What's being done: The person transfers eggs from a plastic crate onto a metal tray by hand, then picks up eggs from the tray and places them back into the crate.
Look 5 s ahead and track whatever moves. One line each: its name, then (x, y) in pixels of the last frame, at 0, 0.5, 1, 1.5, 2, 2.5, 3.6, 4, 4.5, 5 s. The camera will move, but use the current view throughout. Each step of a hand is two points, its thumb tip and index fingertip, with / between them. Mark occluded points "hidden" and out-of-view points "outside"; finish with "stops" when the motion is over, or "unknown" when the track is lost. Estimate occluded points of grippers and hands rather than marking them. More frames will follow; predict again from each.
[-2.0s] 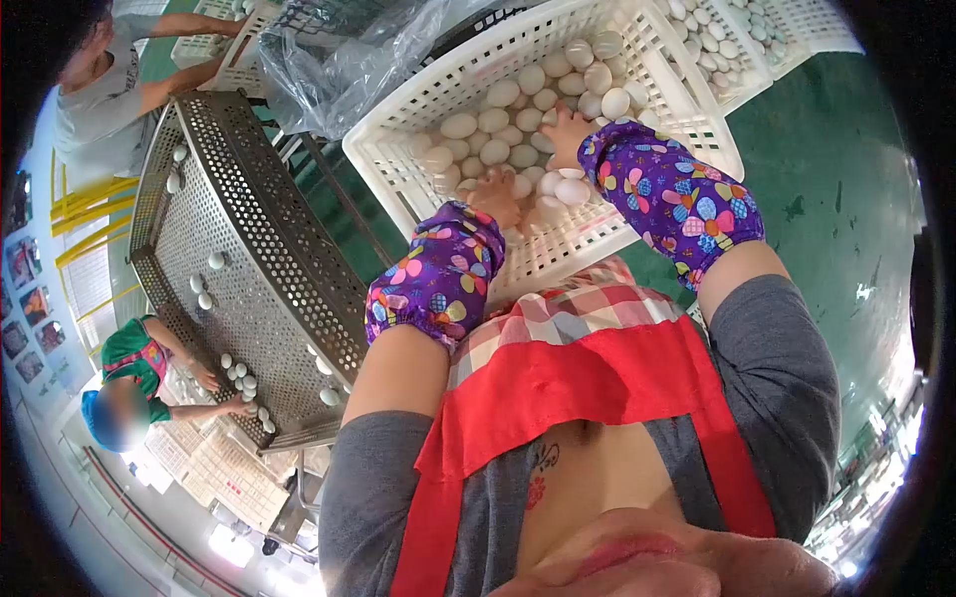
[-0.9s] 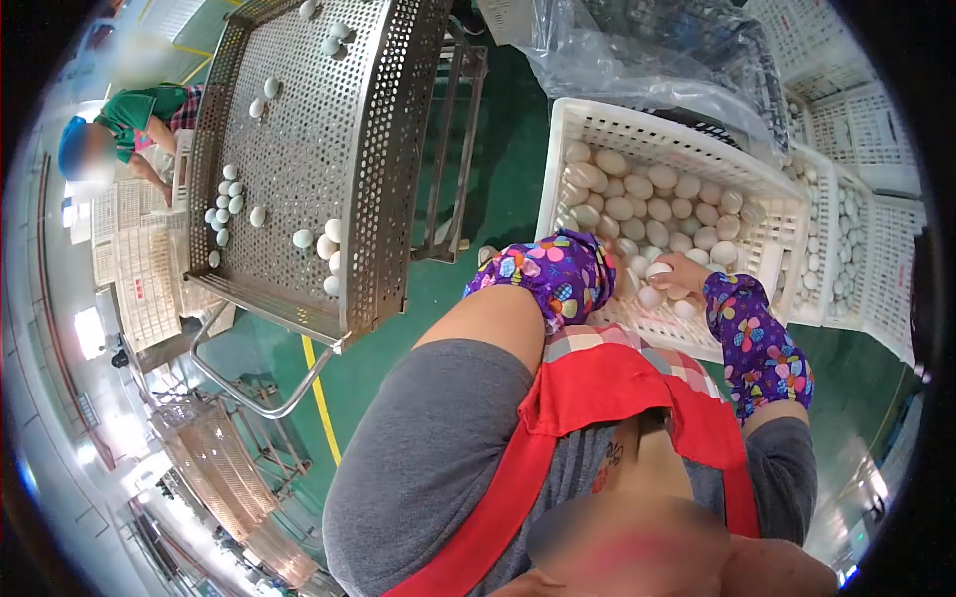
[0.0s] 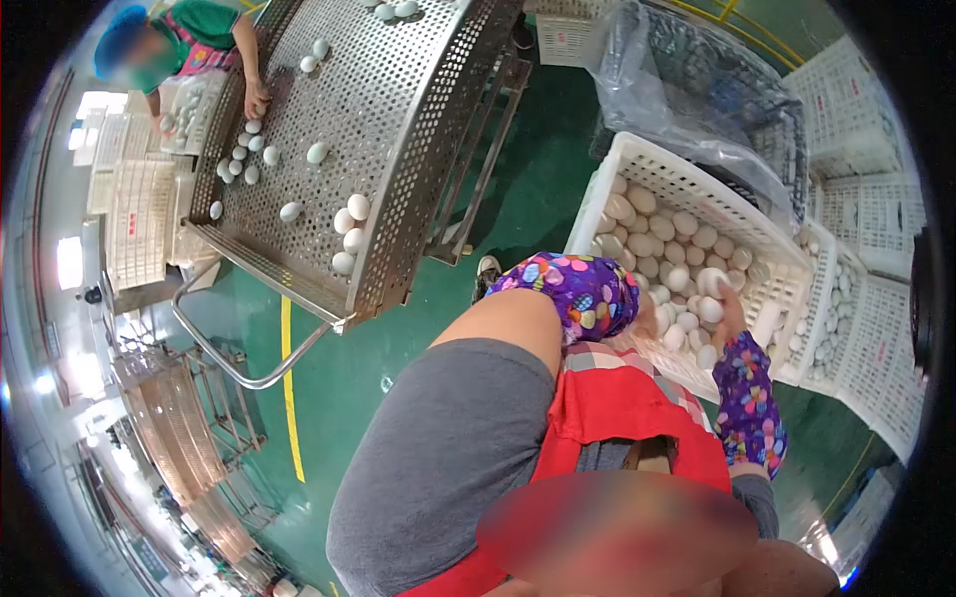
handful of eggs: hidden (318, 190) (314, 228) (378, 219) hidden hidden hidden hidden hidden hidden
handful of eggs: (713, 293) (482, 140) (352, 175) (385, 174) (385, 174) (385, 174) (385, 174) hidden hidden hidden
handful of eggs: hidden hidden hidden hidden (709, 328) (710, 330) (435, 155) (328, 200) (349, 200) hidden
handful of eggs: hidden hidden hidden hidden (743, 325) (741, 319) (620, 141) (407, 143) (387, 146) hidden
left hand: (653, 335)/(652, 323) (344, 186)/(346, 182) (342, 228)/(327, 227) (474, 188)/(476, 156) (702, 349)/(714, 321) (716, 352)/(714, 328) (438, 143)/(442, 130) (345, 192)/(330, 193) (362, 200)/(345, 199) (719, 243)/(736, 222)
right hand: (721, 281)/(710, 277) (465, 138)/(461, 135) (355, 195)/(353, 178) (612, 184)/(618, 163) (731, 353)/(741, 314) (730, 351)/(734, 326) (620, 142)/(616, 116) (381, 153)/(403, 119) (386, 159)/(394, 139) (774, 257)/(782, 240)

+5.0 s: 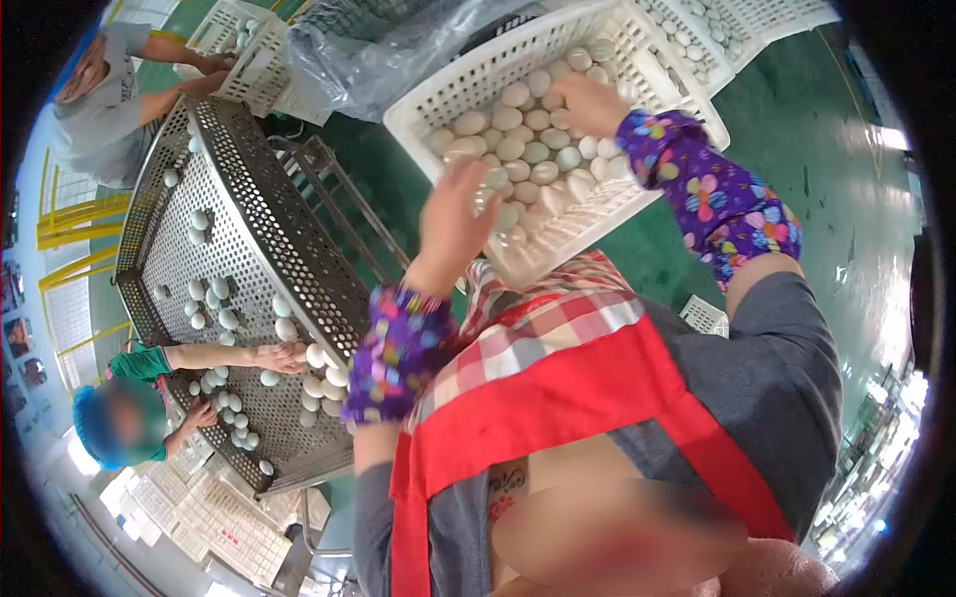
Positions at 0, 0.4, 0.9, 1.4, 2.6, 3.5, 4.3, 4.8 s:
handful of eggs: hidden hidden hidden hidden (572, 191) (320, 412) (323, 418) hidden
handful of eggs: hidden (629, 142) (623, 150) (597, 143) (597, 159) (478, 137) (286, 336) hidden
left hand: (496, 196)/(488, 170) (586, 196)/(572, 177) (582, 190)/(569, 174) (583, 189)/(572, 175) (582, 207)/(574, 194) (307, 402)/(299, 405) (318, 416)/(309, 417) (334, 284)/(308, 265)
right hand: (558, 119)/(551, 97) (634, 163)/(616, 125) (633, 170)/(615, 140) (610, 170)/(594, 149) (624, 182)/(614, 168) (467, 149)/(452, 133) (297, 348)/(279, 336) (386, 183)/(367, 170)

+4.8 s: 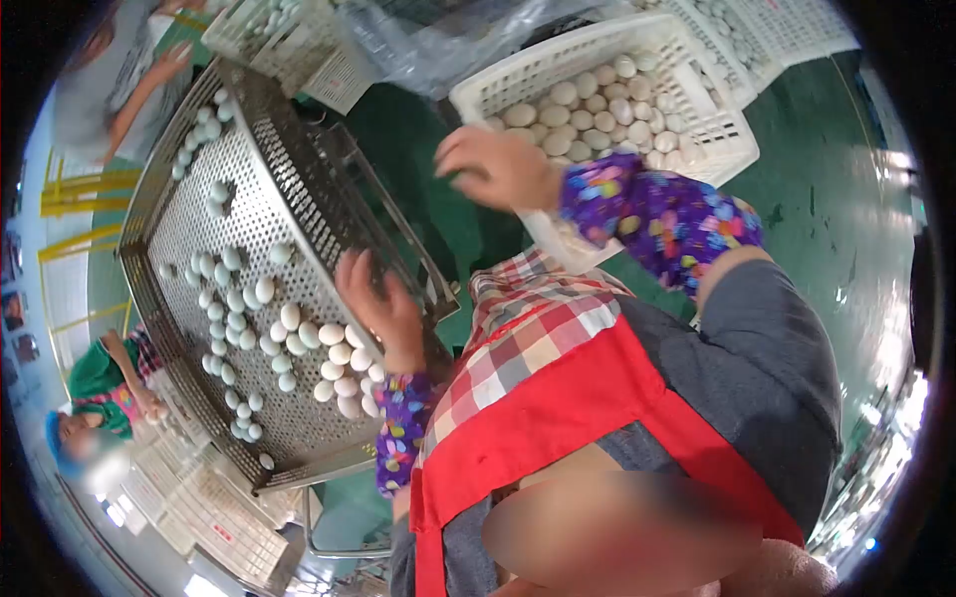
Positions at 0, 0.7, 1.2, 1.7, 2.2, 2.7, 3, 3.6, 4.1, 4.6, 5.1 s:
handful of eggs: hidden (549, 67) (555, 79) (559, 77) (559, 80) (560, 83) (576, 58) (316, 431) (330, 417) (328, 375) hidden
handful of eggs: hidden (612, 63) (608, 71) (597, 88) (604, 100) (625, 90) (621, 61) (309, 307) (301, 318) (313, 313) hidden
left hand: (389, 277)/(368, 255) (577, 97)/(554, 57) (574, 102)/(571, 74) (582, 101)/(577, 76) (580, 103)/(575, 86) (581, 97)/(570, 89) (599, 60)/(576, 55) (316, 420)/(311, 429) (332, 402)/(324, 413) (339, 356)/(323, 353) (514, 95)/(498, 77)
right hand: (460, 187)/(445, 172) (609, 59)/(597, 31) (609, 84)/(600, 64) (615, 110)/(602, 93) (614, 115)/(603, 105) (621, 95)/(616, 87) (623, 60)/(609, 57) (314, 330)/(290, 306) (309, 334)/(295, 313) (368, 272)/(348, 272) (563, 91)/(544, 68)

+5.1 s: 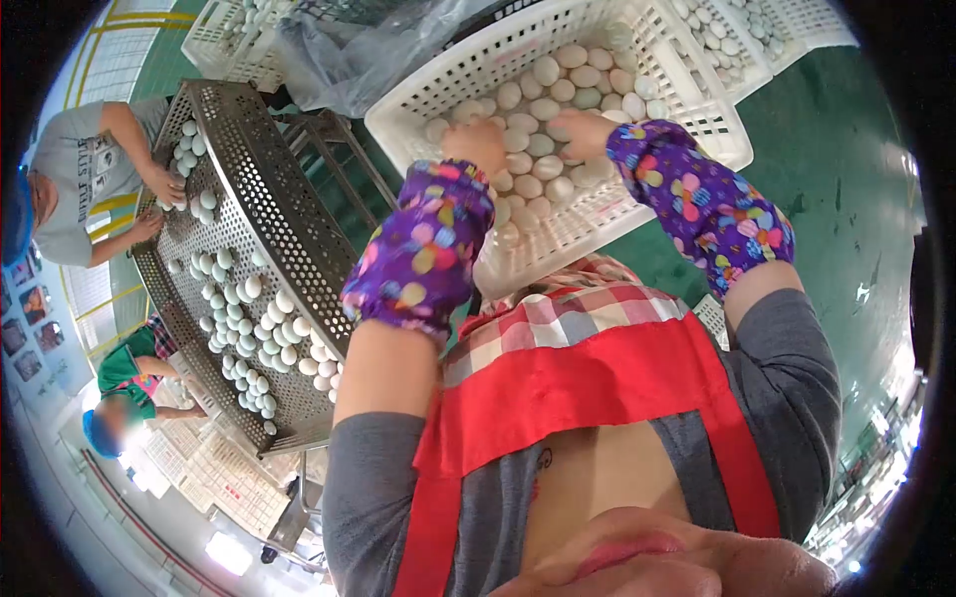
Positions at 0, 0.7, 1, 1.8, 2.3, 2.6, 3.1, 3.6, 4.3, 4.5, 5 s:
handful of eggs: hidden (471, 138) (472, 144) (386, 199) (304, 265) (298, 385) (301, 398) (277, 376) hidden hidden hidden
handful of eggs: hidden (517, 115) (523, 126) (538, 145) (454, 86) (275, 308) (285, 319) hidden hidden hidden hidden
handful of eggs: hidden hidden hidden hidden hidden hidden hidden hidden (558, 132) (558, 138) (558, 156)
left hand: (500, 160)/(489, 134) (499, 179)/(485, 145) (494, 175)/(480, 144) (527, 170)/(526, 162) (326, 222)/(321, 197) (296, 370)/(293, 368) (313, 387)/(310, 386) (288, 338)/(270, 332) (552, 175)/(536, 139) (553, 176)/(539, 147) (559, 181)/(547, 154)
right hand: (563, 157)/(550, 124) (534, 147)/(502, 122) (535, 150)/(522, 139) (552, 170)/(537, 148) (456, 104)/(442, 76) (288, 323)/(264, 304) (300, 333)/(293, 320) (267, 325)/(253, 319) (570, 163)/(550, 131) (549, 146)/(554, 128) (578, 166)/(559, 160)

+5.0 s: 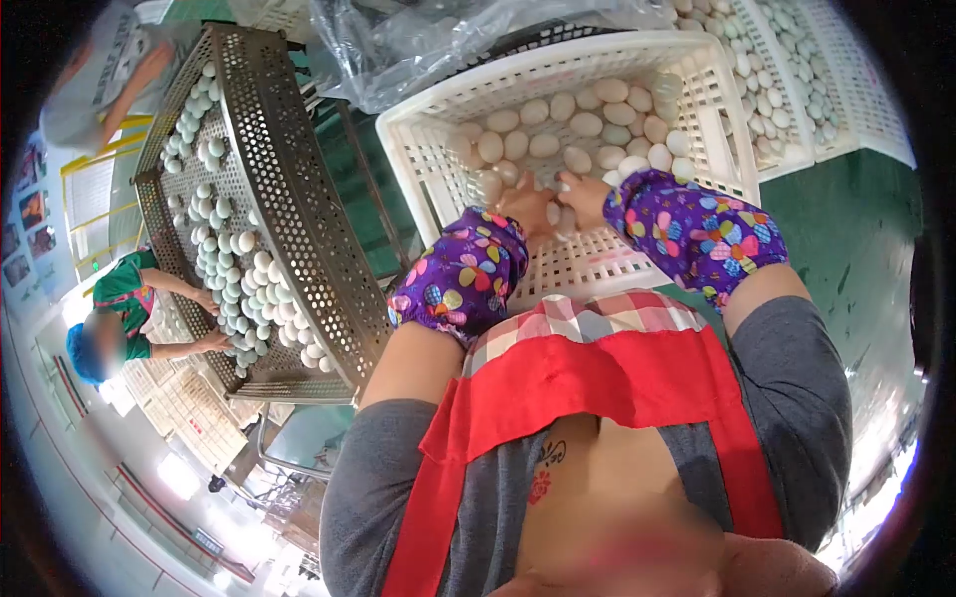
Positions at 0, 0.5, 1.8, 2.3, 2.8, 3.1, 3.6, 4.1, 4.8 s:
handful of eggs: (526, 197) (556, 216) (269, 357) (284, 354) hidden hidden hidden hidden hidden
handful of eggs: (562, 201) (586, 212) (264, 252) (264, 262) hidden hidden hidden hidden hidden
handful of eggs: hidden hidden hidden hidden hidden (472, 115) (479, 101) (479, 112) (340, 142)
handful of eggs: hidden hidden hidden hidden hidden (622, 96) (599, 68) (607, 75) (562, 46)
left hand: (553, 231)/(551, 198) (571, 249)/(563, 219) (269, 347)/(267, 353) (298, 350)/(284, 343) (358, 215)/(349, 186) (500, 163)/(495, 122) (498, 135)/(503, 113) (486, 130)/(489, 117) (392, 148)/(353, 121)
right hand: (577, 217)/(561, 204) (595, 242)/(585, 211) (267, 269)/(257, 244) (276, 279)/(268, 264) (610, 96)/(606, 64) (650, 137)/(612, 97) (605, 85)/(596, 77) (615, 94)/(596, 86) (557, 65)/(550, 40)

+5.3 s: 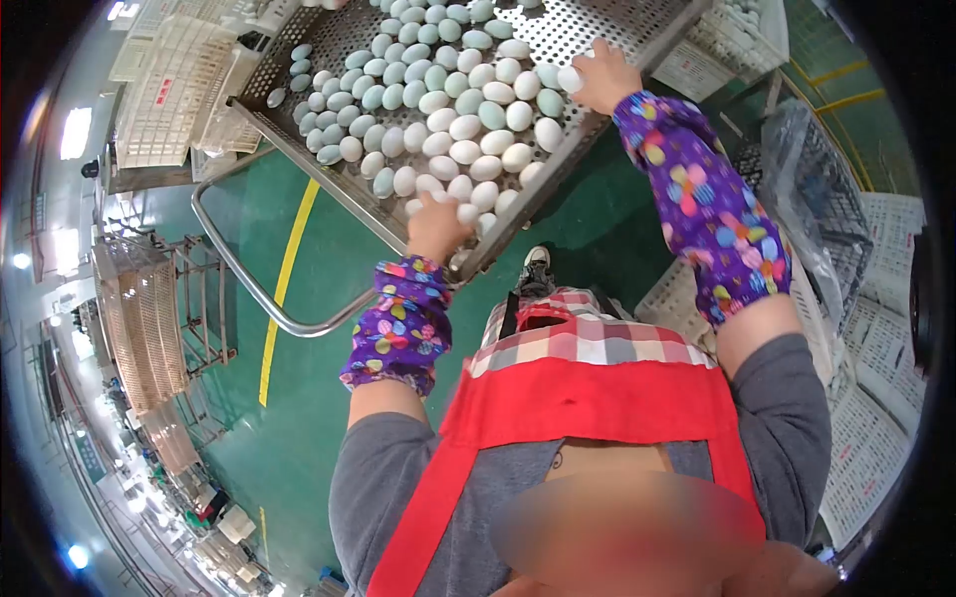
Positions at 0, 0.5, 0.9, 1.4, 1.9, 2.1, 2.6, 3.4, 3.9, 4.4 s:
handful of eggs: (441, 210) (455, 224) (571, 184) hidden hidden hidden hidden hidden hidden hidden
handful of eggs: (577, 75) (582, 106) hidden hidden hidden hidden hidden hidden hidden hidden
handful of eggs: hidden hidden hidden (835, 279) (816, 251) (813, 254) (814, 259) (500, 114) (415, 128) (424, 128)
handful of eggs: hidden hidden hidden (851, 323) (841, 295) (839, 293) (811, 279) (842, 160) (617, 36) (591, 48)
left hand: (467, 230)/(455, 207) (472, 245)/(466, 223) (596, 221)/(599, 189) (824, 314)/(837, 290) (805, 285)/(816, 261) (805, 280)/(815, 257) (814, 281)/(812, 252) (539, 118)/(484, 105) (443, 131)/(429, 130) (463, 135)/(450, 134)
right hand: (588, 94)/(586, 71) (575, 124)/(574, 92) (800, 234)/(806, 216) (838, 328)/(854, 305) (834, 303)/(839, 280) (829, 295)/(834, 276) (804, 285)/(808, 268) (836, 168)/(839, 134) (606, 38)/(615, 18) (586, 61)/(591, 40)

